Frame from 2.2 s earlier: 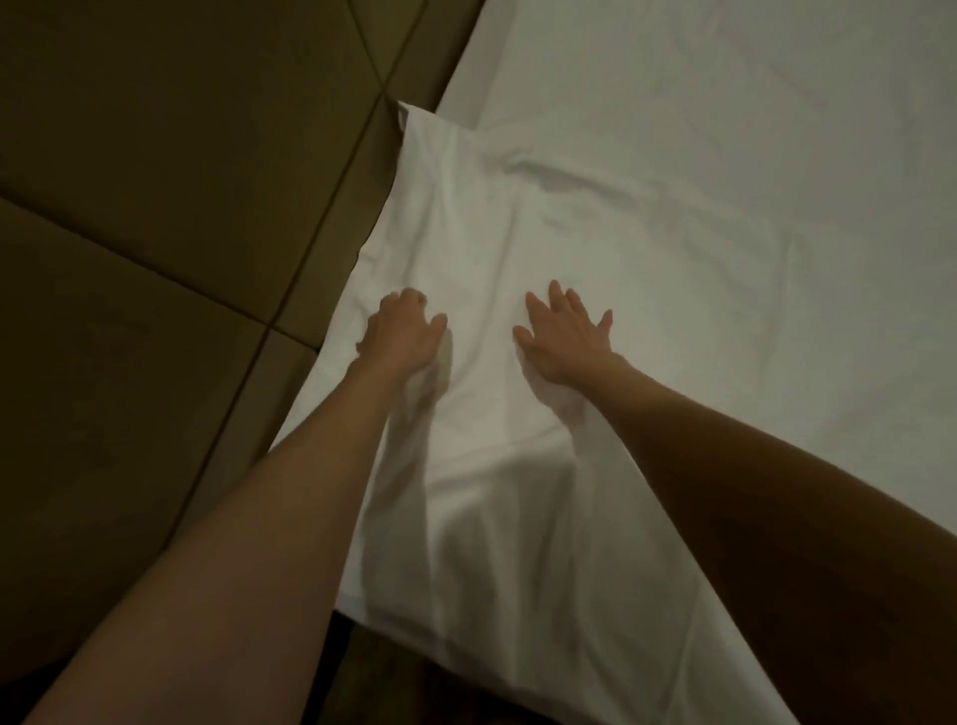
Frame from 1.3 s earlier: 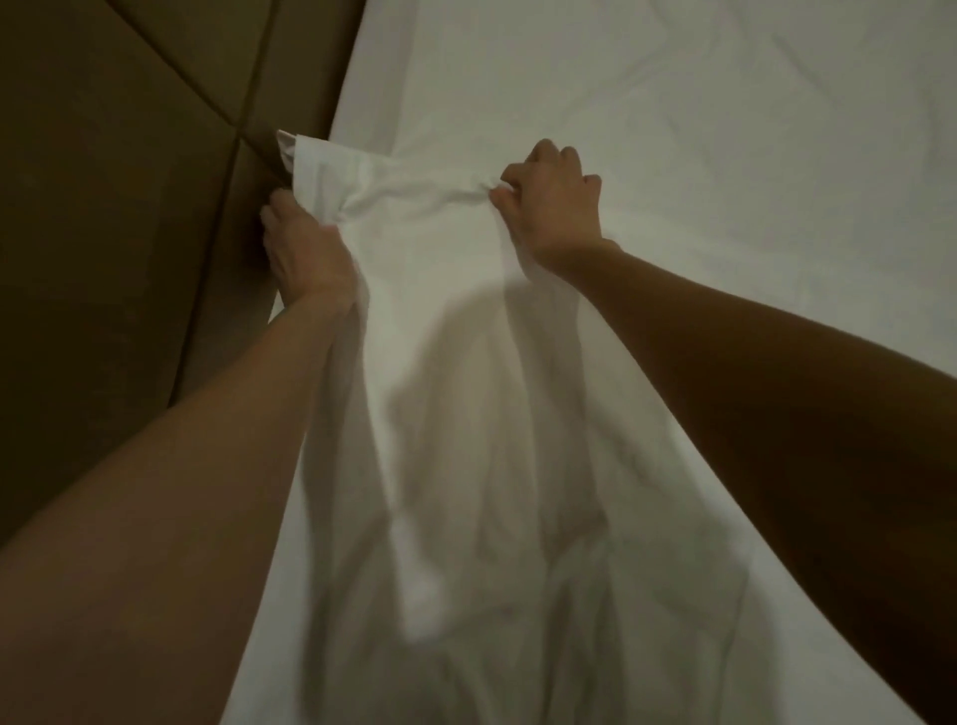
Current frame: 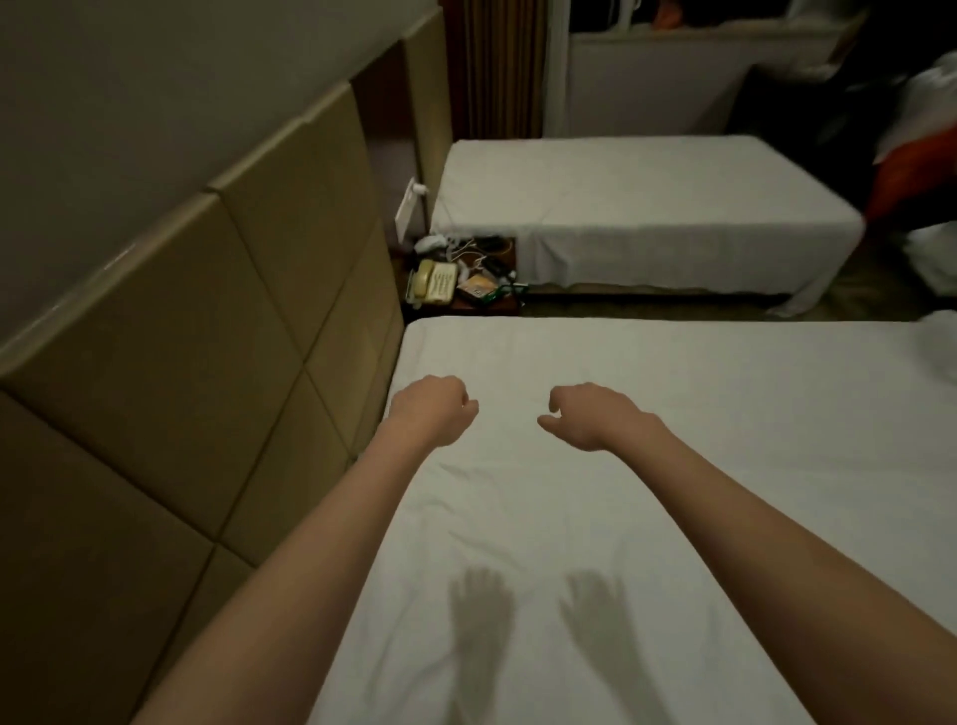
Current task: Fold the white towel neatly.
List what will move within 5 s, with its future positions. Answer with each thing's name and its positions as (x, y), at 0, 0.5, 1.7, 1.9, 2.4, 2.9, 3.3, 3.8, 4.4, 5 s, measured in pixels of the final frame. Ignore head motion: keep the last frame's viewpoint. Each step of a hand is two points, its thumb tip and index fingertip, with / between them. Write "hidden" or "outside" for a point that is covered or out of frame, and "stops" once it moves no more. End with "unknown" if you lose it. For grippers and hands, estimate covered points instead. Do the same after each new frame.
large white towel: (628, 598) (628, 598) (628, 598) (628, 598) (628, 598) (628, 598) (628, 598) (628, 598) outside outside
left hand: (469, 395)/(456, 404) (669, 428)/(643, 428) outside outside outside outside outside outside outside outside
right hand: (538, 412)/(553, 404) (771, 439)/(786, 428) outside outside outside outside outside outside outside outside

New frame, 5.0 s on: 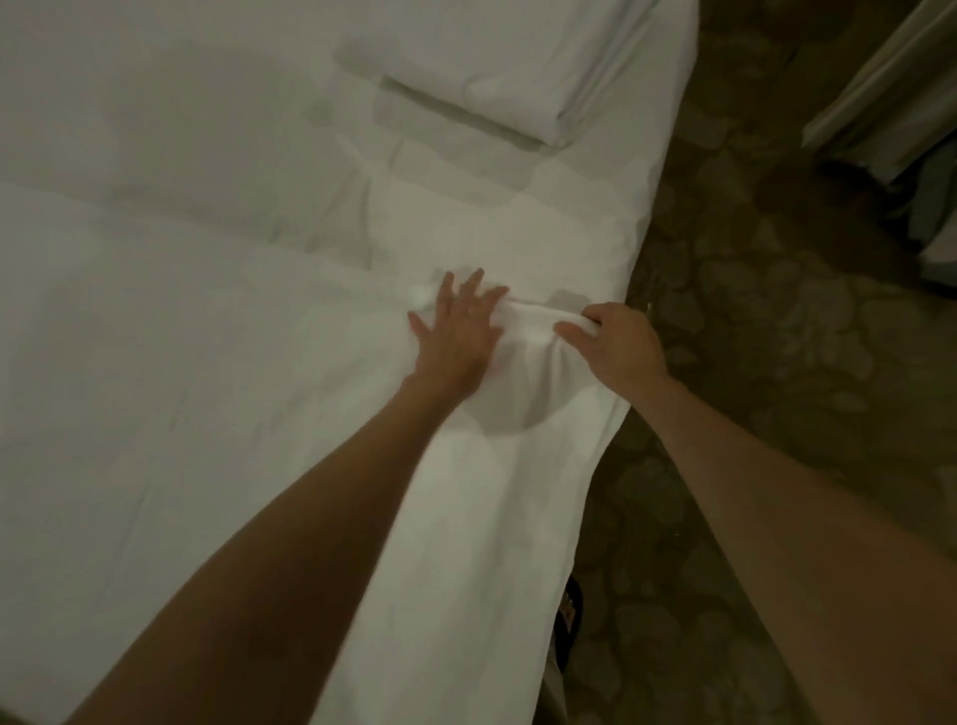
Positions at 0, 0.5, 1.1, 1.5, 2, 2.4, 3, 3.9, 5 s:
large white towel: (284, 463) (320, 477) (283, 512) (193, 516) (138, 528) outside outside (22, 451) (101, 424)
left hand: (498, 322)/(496, 288) (523, 418)/(509, 364) (491, 499)/(483, 443) (384, 595)/(374, 520) (285, 580)/(279, 525) (199, 535)/(289, 515) (119, 456)/(136, 479) (129, 488)/(146, 464) (202, 265)/(213, 271)
right hand: (557, 321)/(582, 347) (574, 384)/(590, 391) (521, 496)/(540, 494) (505, 559)/(536, 566) (462, 587)/(492, 558) (255, 526)/(302, 458) (112, 486)/(192, 457) (154, 536)/(165, 558) (318, 272)/(343, 260)

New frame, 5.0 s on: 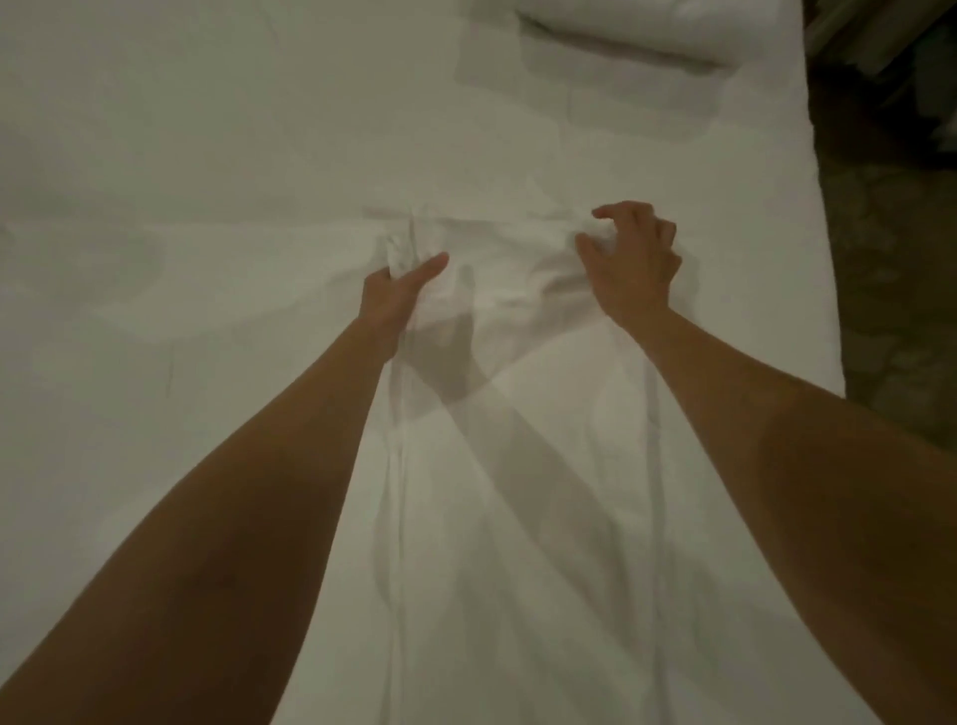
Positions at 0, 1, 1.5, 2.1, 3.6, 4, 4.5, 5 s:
large white towel: (374, 463) (357, 443) (320, 484) (283, 509) (280, 528) (213, 549) outside (14, 514)
left hand: (449, 259)/(432, 268) (417, 351)/(412, 346) (437, 524)/(425, 508) (404, 713)/(391, 668) (455, 570)/(420, 513) (371, 527)/(368, 512) outside/(131, 449) (112, 640)/(126, 612)
right hand: (583, 236)/(593, 220) (552, 214)/(588, 203) (556, 416)/(592, 403) (555, 590)/(580, 559) (588, 530)/(599, 507) (494, 526)/(504, 475) (11, 551)/(60, 413) (193, 652)/(187, 677)

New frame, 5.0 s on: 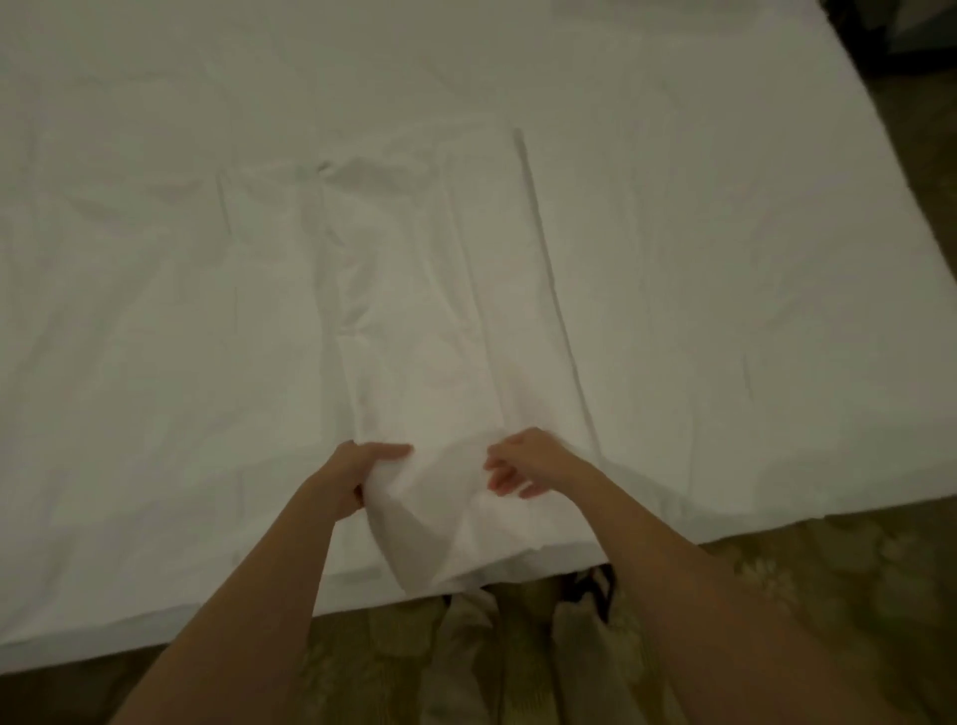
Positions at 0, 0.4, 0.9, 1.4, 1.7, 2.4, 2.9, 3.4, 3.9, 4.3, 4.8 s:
large white towel: (314, 374) (314, 392) (310, 397) (315, 381) (318, 369) (352, 310) (355, 299) (339, 331) (310, 366) (198, 372) outside
left hand: (416, 457)/(398, 460) (416, 479)/(405, 471) (403, 548)/(383, 526) (388, 444)/(378, 452) (370, 344)/(365, 358) (350, 147)/(348, 165) (342, 136)/(341, 152) (363, 276)/(363, 281) (369, 371)/(321, 332) (264, 296)/(308, 329) (17, 286)/(106, 321)
right hand: (487, 451)/(486, 472) (492, 528)/(485, 615) (570, 499)/(566, 501) (558, 408)/(583, 409) (525, 310)/(545, 328) (482, 129)/(496, 149) (475, 120)/(486, 130) (493, 225)/(512, 241) (519, 298)/(535, 309) (388, 249)/(402, 228) (19, 360)/(57, 286)

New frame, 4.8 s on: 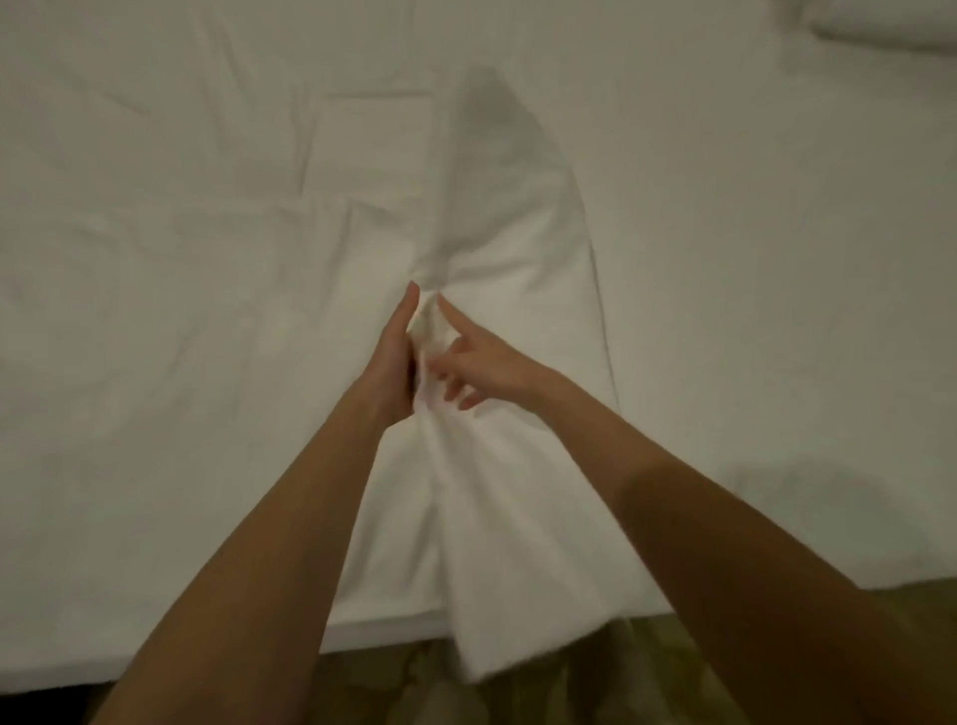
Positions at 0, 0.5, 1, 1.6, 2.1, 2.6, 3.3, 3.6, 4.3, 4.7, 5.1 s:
large white towel: (359, 404) (368, 393) (365, 393) (378, 393) (400, 368) (404, 371) (332, 406) (218, 417) (5, 433) (58, 420) (88, 413)
left hand: (420, 290)/(472, 326) (409, 403)/(404, 402) (434, 514)/(421, 499) (400, 315)/(396, 328) (390, 204)/(387, 219) (395, 229)/(391, 242) (359, 373)/(353, 365) (305, 341)/(343, 361) (115, 375)/(129, 376) (119, 398)/(138, 410) (142, 453)/(155, 455)
right hand: (430, 359)/(442, 291) (561, 397)/(594, 380) (571, 469)/(583, 468) (548, 307)/(560, 323) (526, 192)/(538, 209) (526, 201)/(534, 216) (541, 299)/(558, 301) (436, 300)/(449, 289) (141, 312)/(165, 323) (321, 379)/(372, 383) (312, 426)/(343, 425)

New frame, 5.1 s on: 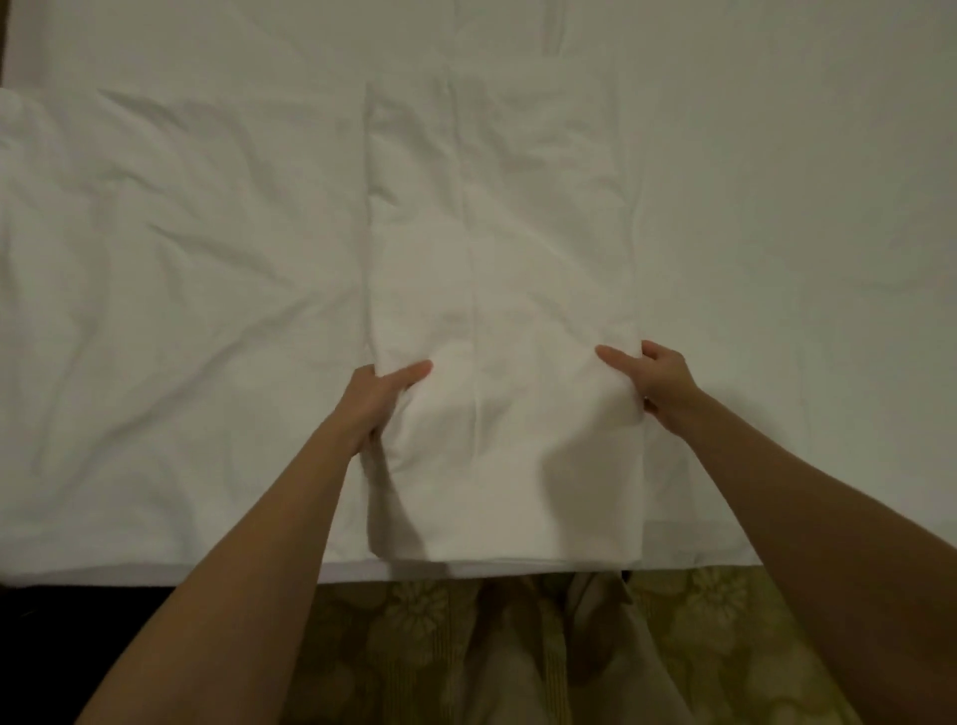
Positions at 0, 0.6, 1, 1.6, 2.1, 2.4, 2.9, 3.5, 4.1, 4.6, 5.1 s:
large white towel: (366, 321) (392, 330) (400, 325) (415, 295) (424, 291) (430, 304) (583, 296) (609, 304) (639, 305) (553, 272) (414, 292)
left hand: (439, 367)/(419, 370) (445, 516)/(406, 501) (428, 305)/(412, 323) (413, 98)/(403, 136) (424, 192)/(399, 233) (438, 225)/(403, 253) (677, 218)/(638, 236) (672, 399)/(645, 399) (680, 273)/(642, 295) (575, 134)/(601, 199) (397, 297)/(384, 311)
right hand: (598, 350)/(608, 352) (599, 519)/(604, 497) (600, 305)/(606, 314) (572, 97)/(587, 102) (575, 206)/(577, 229) (594, 237)/(595, 240) (843, 216)/(841, 221) (847, 363)/(848, 376) (885, 268)/(868, 256) (666, 176)/(655, 142) (478, 280)/(489, 259)

